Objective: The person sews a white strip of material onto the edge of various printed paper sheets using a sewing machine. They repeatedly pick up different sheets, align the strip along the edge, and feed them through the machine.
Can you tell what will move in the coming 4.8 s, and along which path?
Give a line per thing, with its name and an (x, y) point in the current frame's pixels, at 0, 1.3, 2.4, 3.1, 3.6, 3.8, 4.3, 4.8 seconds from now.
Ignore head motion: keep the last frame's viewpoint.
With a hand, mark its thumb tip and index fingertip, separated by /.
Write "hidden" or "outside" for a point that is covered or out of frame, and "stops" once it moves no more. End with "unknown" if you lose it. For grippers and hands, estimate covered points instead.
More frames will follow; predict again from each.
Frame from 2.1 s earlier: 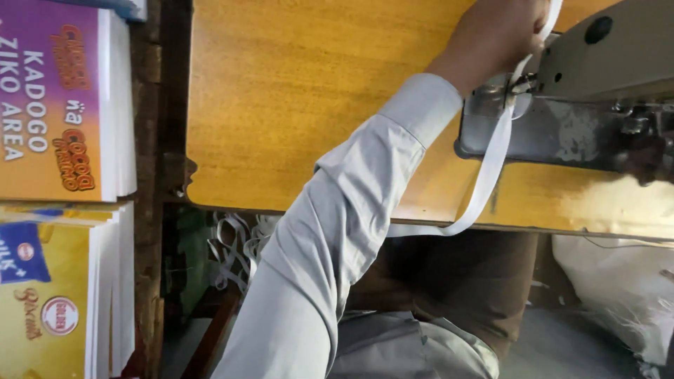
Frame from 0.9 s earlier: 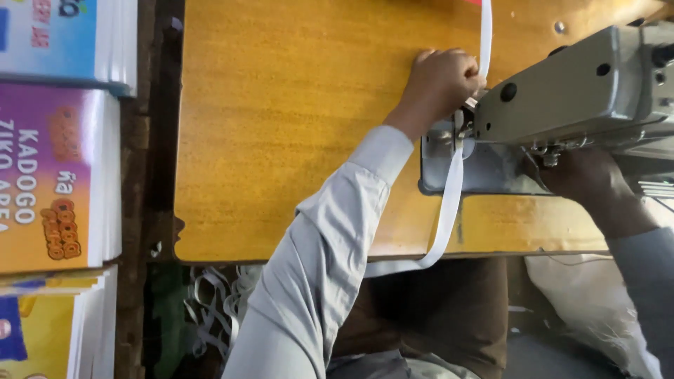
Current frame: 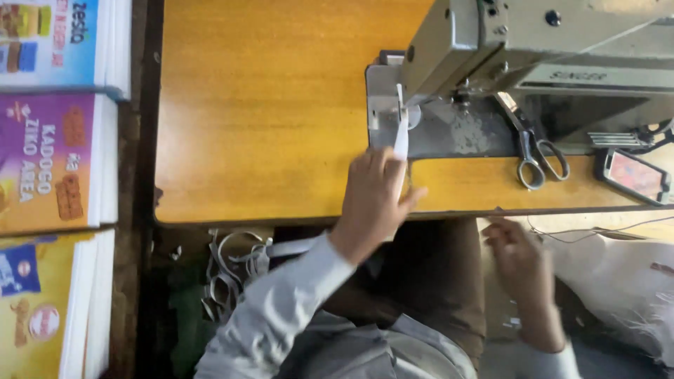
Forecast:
white fabric strip: (400, 147) (420, 192) (417, 196) (416, 196) (415, 177) (416, 173) (418, 187) (417, 187)
left hand: (423, 186)/(405, 143) (407, 222)/(405, 206) (421, 183)/(414, 158) (424, 212)/(415, 181) (421, 185)/(413, 155) (419, 171)/(412, 144) (425, 202)/(418, 174) (311, 135)/(306, 114)
right hand: (495, 233)/(490, 223) (422, 226)/(430, 192) (421, 242)/(424, 212) (421, 255)/(421, 223) (422, 232)/(420, 202) (420, 222)/(420, 193) (424, 245)/(424, 216) (423, 249)/(421, 222)

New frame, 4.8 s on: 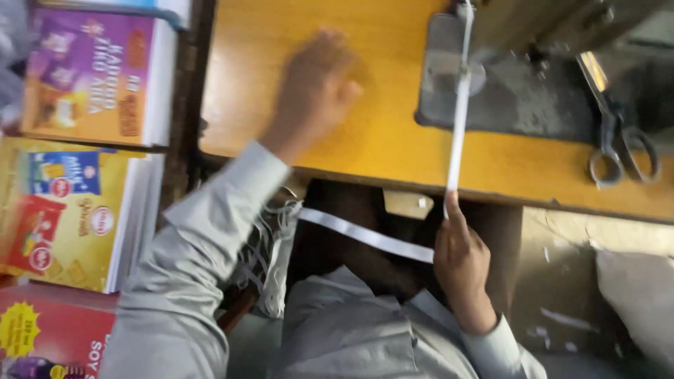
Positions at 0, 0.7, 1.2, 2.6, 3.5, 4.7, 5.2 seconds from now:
white fabric strip: (456, 158) (462, 171) (454, 159) (454, 187) (448, 179) (450, 166) (452, 153)
red tomato sachet sheet: hidden outside hidden (388, 144) (384, 143) (385, 123) (392, 97)
left hand: (351, 84)/(348, 58) outside outside (438, 211)/(433, 207) (442, 158)/(444, 143) (457, 154)/(453, 124) (439, 158)/(447, 156)
right hand: (449, 225)/(452, 196) (444, 233)/(432, 211) (444, 229)/(449, 200) (448, 229)/(458, 197) (442, 230)/(451, 198) (447, 221)/(454, 190) (451, 193)/(454, 163)

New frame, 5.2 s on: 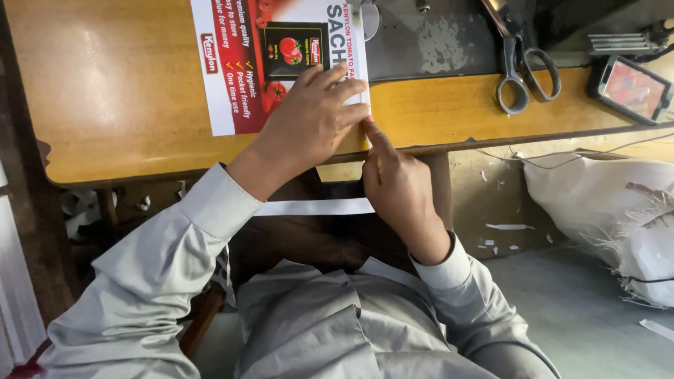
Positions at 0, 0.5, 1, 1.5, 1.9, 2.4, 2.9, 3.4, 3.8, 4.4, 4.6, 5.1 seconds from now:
white fabric strip: (365, 111) (363, 88) (363, 87) (368, 114) (368, 114) (367, 116) (372, 121) (375, 125) stops
red tomato sachet sheet: (282, 58) (276, 24) (271, 28) (268, 42) (269, 45) (273, 44) outside outside stops
left hand: (353, 119)/(361, 114) (337, 76)/(355, 77) (332, 73)/(349, 65) (352, 79)/(365, 71) (377, 86)/(356, 83) (370, 92)/(360, 82) (381, 136)/(369, 106) (384, 141)/(373, 110) (384, 140)/(373, 110) (384, 141)/(374, 110) (384, 141)/(374, 109) (386, 146)/(374, 110)
right hand: (375, 154)/(370, 121) (372, 112)/(363, 83) (368, 102)/(361, 74) (383, 170)/(377, 132) (382, 174)/(373, 131) (376, 177)/(373, 140) (377, 193)/(376, 152) (382, 199)/(382, 161) stops

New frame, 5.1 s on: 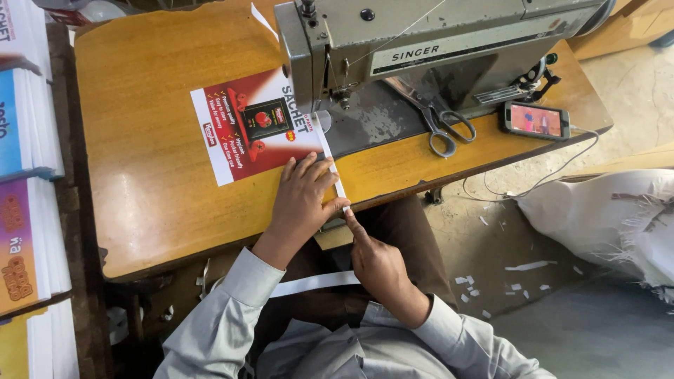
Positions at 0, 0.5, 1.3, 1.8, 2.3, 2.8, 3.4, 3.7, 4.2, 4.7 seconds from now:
white fabric strip: (340, 187) (338, 188) (335, 189) (328, 177) (328, 168) (327, 165) (325, 178) (325, 179) (325, 177) (325, 183)
red tomato sachet sheet: (257, 123) (255, 123) (249, 127) (245, 119) (244, 114) (244, 111) (235, 123) stops
blue and yellow Zesta sheet: (13, 122) (13, 122) (13, 122) (13, 122) (13, 122) (13, 122) (13, 122) outside outside hidden
left hand: (351, 201)/(336, 178) (350, 201)/(336, 177) (349, 202)/(332, 177) (344, 186)/(327, 165) (334, 173)/(323, 152) (331, 169)/(321, 150) (78, 159)/(25, 140) (33, 179)/(17, 161) outside (6, 150)/(6, 160)
right hand: (357, 245)/(347, 213) (357, 246)/(345, 212) (352, 243)/(341, 212) (348, 228)/(336, 198) (345, 217)/(338, 192) (346, 216)/(338, 192) (350, 232)/(342, 209) (348, 234)/(341, 209) (349, 234)/(342, 209) (346, 235)/(337, 207)

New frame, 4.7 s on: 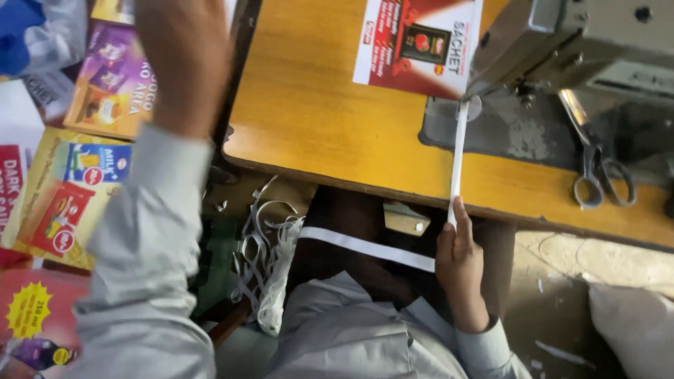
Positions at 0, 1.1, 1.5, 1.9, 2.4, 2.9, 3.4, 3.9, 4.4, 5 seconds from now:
white fabric strip: (457, 168) (462, 183) (464, 185) (462, 183) (463, 183) (461, 180) (460, 178) (460, 174) (462, 166) (465, 165)
blue and yellow Zesta sheet: hidden (413, 152) (413, 160) (412, 155) (416, 154) (418, 151) (415, 149) (416, 146) (420, 128) (435, 106)
left hand: outside/(224, 9) (446, 217)/(447, 211) (456, 222)/(457, 211) (449, 223)/(453, 210) (454, 169)/(454, 150) (455, 167)/(454, 152) (461, 165)/(467, 143) (461, 184)/(462, 150) (461, 167)/(464, 138) (465, 159)/(464, 148)
right hand: (448, 227)/(455, 197) (465, 225)/(467, 198) (468, 226)/(467, 199) (468, 224)/(467, 197) (464, 225)/(467, 199) (455, 227)/(462, 199) (453, 233)/(459, 201) (453, 233)/(456, 204) (457, 214)/(461, 185) (458, 197)/(463, 170)

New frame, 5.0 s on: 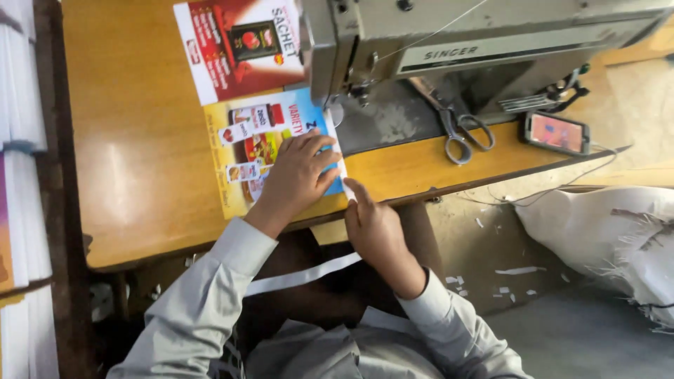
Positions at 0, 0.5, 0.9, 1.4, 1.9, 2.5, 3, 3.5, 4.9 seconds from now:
white fabric strip: (344, 177) (348, 187) (347, 188) (348, 192) (348, 200) (343, 192) (342, 192) (336, 168) (332, 154)
blue and yellow Zesta sheet: (272, 149) (275, 152) (274, 150) (274, 152) (274, 153) (268, 151) (269, 149) (265, 131) (259, 116)
left hand: (342, 172)/(338, 161) (346, 173)/(339, 162) (343, 183)/(340, 179) (338, 189)/(341, 185) (336, 184)/(348, 177) (324, 193)/(342, 189) (321, 195)/(335, 196) (317, 168)/(333, 163) (321, 143)/(325, 141)
right hand: (351, 208)/(345, 181) (361, 229)/(351, 198) (359, 231)/(351, 199) (362, 233)/(352, 202) (360, 234)/(354, 202) (358, 239)/(346, 206) (357, 238)/(346, 204) (353, 201)/(341, 175) (342, 164)/(330, 141)

